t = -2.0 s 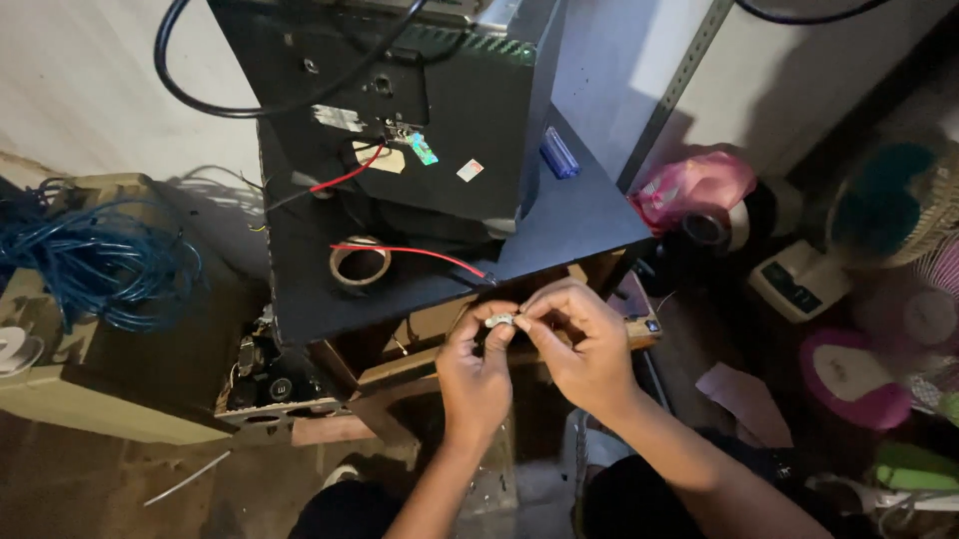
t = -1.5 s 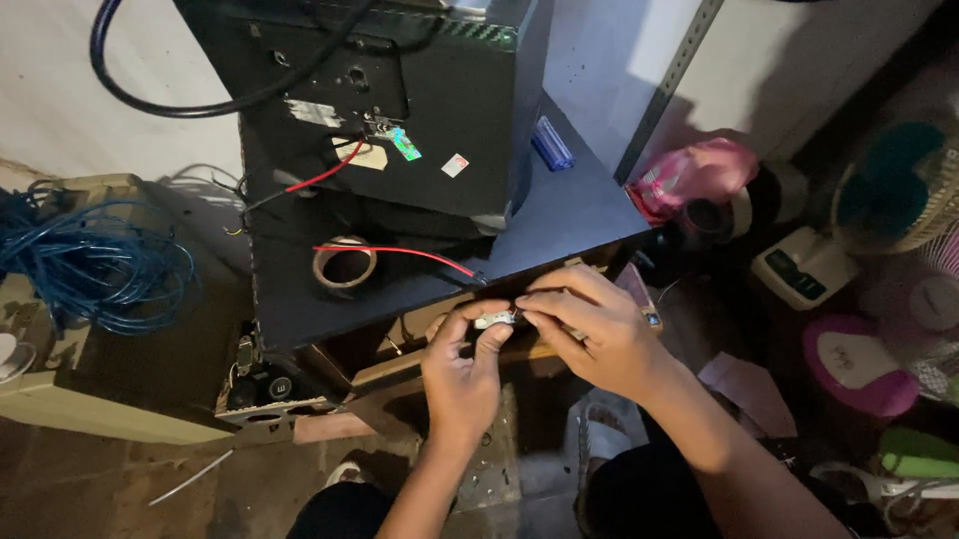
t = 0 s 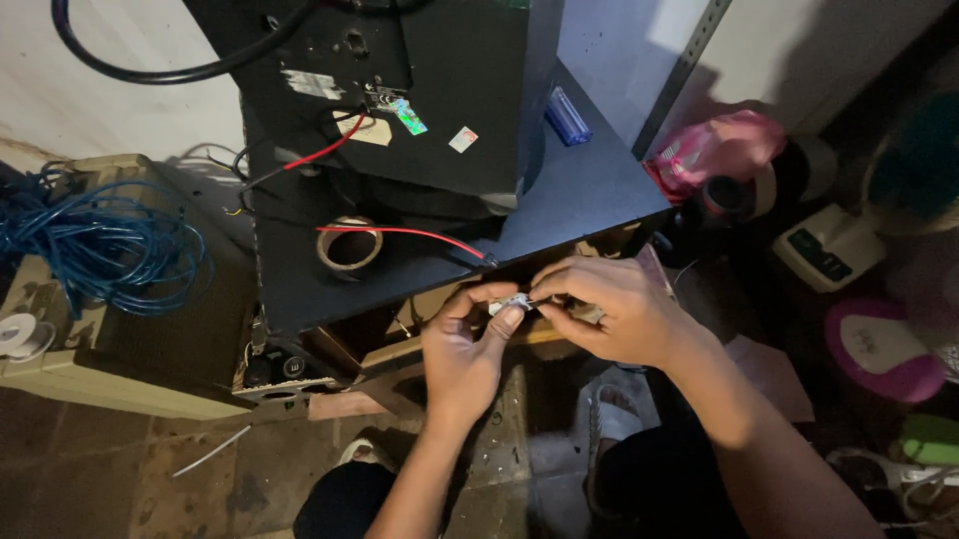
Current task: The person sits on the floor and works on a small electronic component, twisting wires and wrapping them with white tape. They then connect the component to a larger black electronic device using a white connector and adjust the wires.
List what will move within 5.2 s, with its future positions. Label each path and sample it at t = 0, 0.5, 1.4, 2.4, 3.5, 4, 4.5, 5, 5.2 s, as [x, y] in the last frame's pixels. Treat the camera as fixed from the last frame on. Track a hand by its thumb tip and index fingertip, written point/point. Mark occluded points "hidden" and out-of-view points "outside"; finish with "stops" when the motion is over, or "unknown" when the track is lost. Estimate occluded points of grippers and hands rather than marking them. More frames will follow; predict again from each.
grey and orange wire connector: [509, 304] [509, 307] [508, 304] [573, 346] [494, 354] [439, 366] [278, 402] [338, 361] [324, 358]
black cable with white RCA plug: hidden hidden hidden [570, 385] [750, 356] [535, 212] [190, 141] [105, 199] [124, 130]
left hand: [522, 307]/[513, 286] [521, 306]/[515, 290] [521, 309]/[507, 285] [578, 400]/[596, 425] [548, 381]/[587, 370] [411, 381]/[400, 373] [204, 245]/[168, 194] [112, 246]/[96, 171] [127, 164]/[176, 157]
right hand: [536, 300]/[528, 299] [537, 302]/[533, 305] [550, 290]/[546, 277] [567, 333]/[555, 298] [723, 383]/[716, 366] [509, 255]/[506, 264] [153, 186]/[277, 258] [518, 113]/[506, 82] [544, 129]/[564, 64]

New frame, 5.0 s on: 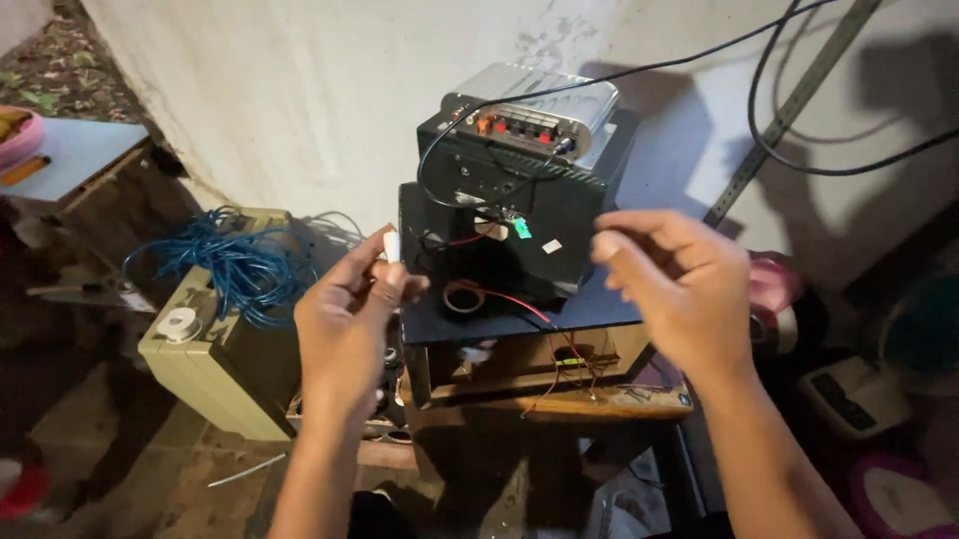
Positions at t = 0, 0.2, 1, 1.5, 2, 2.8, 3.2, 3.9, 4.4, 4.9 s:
grey and orange wire connector: [475, 355] [455, 356] [468, 353] [469, 360] [463, 369] [495, 350] [512, 340] [520, 339] [523, 329] [518, 323]
black cable with white RCA plug: [391, 246] [398, 214] [435, 195] [448, 229] [474, 298] [482, 242] [465, 192] [512, 171] [513, 159] [503, 149]
black speaker box: [517, 202] [517, 202] [518, 202] [534, 203] stops
small silver amplifier: [529, 111] [529, 111] [535, 112] [549, 115] stops
left hand: [396, 267]/[384, 231] [398, 231]/[414, 230] [436, 213]/[446, 226] [450, 241]/[460, 249] [477, 324]/[474, 315] [504, 273]/[501, 272] [482, 218]/[481, 217] [451, 61]/[445, 39] [489, 64]/[473, 38] [490, 65]/[488, 43]
right hand: [605, 241]/[600, 227] [610, 249]/[625, 215] [571, 274]/[606, 194] [591, 257]/[601, 205] [635, 252]/[649, 218] [508, 317]/[508, 287] [470, 258]/[469, 239] [508, 184]/[509, 198] [509, 166]/[509, 196] [496, 154]/[502, 183]

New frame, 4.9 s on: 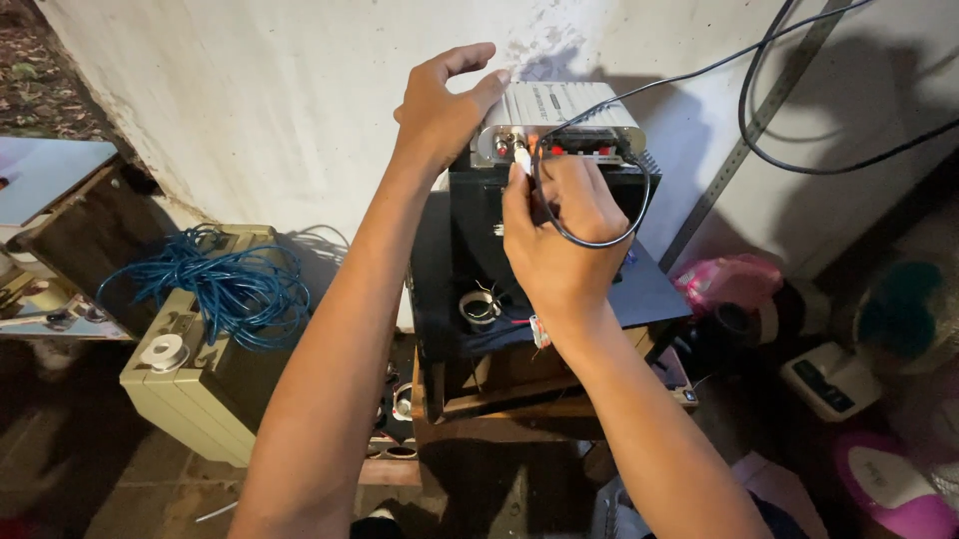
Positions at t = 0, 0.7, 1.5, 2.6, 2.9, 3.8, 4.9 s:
small silver amplifier: [557, 123] [557, 123] [543, 143] stops
left hand: [505, 74]/[499, 51] [507, 75]/[500, 72] [426, 191]/[408, 159] [517, 376]/[518, 376] [535, 377]/[535, 366] [526, 369]/[534, 368] [553, 362]/[558, 362]
right hand: [526, 163]/[534, 193] [526, 161]/[536, 192] [582, 286]/[572, 259] [656, 345]/[656, 336] [578, 359]/[579, 352] [560, 354]/[559, 344] [567, 353]/[556, 346]

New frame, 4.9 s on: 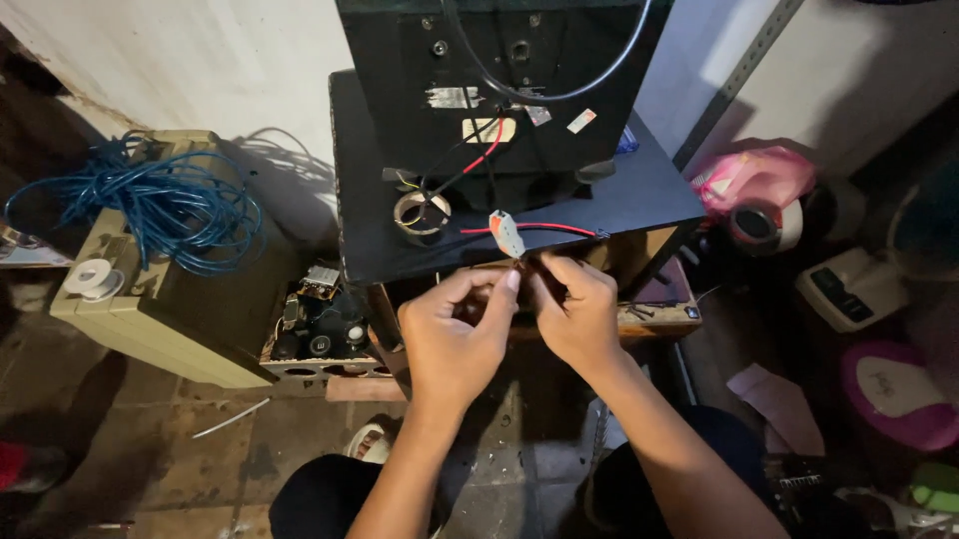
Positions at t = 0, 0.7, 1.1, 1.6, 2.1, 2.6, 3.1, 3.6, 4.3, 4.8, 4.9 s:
left hand: [511, 278]/[516, 278] [545, 428]/[534, 432] [587, 472]/[568, 464] [590, 420]/[562, 411] [588, 400]/[575, 395] [591, 377]/[596, 377] [593, 379]/[595, 379] [595, 380]/[597, 380] [566, 430]/[530, 432] [564, 426]/[535, 420] [571, 426]/[545, 419]
right hand: [538, 266]/[524, 259] [878, 245]/[823, 247] [864, 234]/[827, 231] [810, 227]/[780, 213] [722, 241]/[704, 202] [718, 243]/[683, 205] [738, 243]/[669, 191] [734, 245]/[682, 186] [724, 242]/[674, 192] [736, 247]/[711, 188] [777, 241]/[790, 195]

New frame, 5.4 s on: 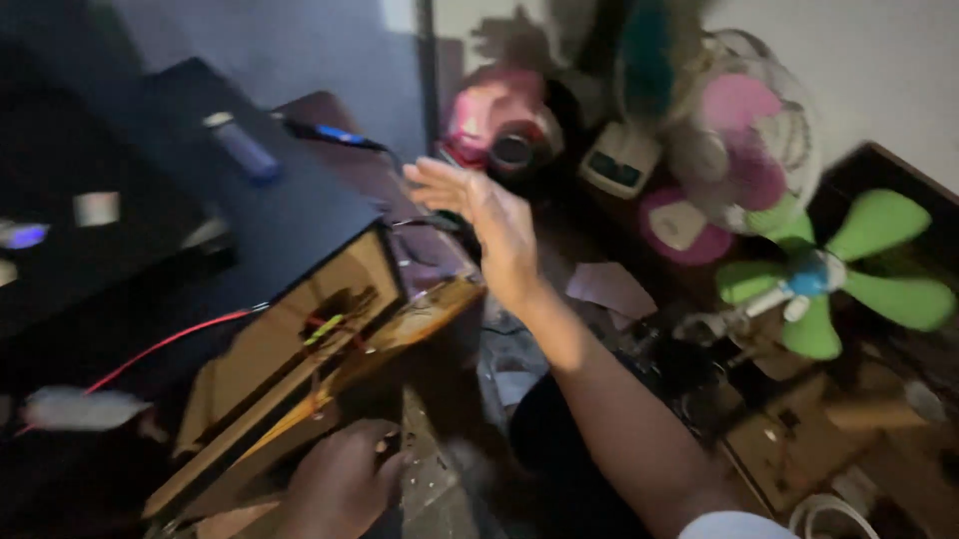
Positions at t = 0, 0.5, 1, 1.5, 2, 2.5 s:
left hand: [407, 458]/[398, 439] [401, 436]/[383, 414] [422, 418]/[414, 391] [417, 426]/[407, 398] [423, 430]/[413, 403] [428, 429]/[419, 401]
right hand: [477, 182]/[424, 165] [620, 241]/[618, 250] [671, 312]/[668, 308] [687, 313]/[694, 325] [657, 391]/[684, 337] [672, 380]/[677, 376]

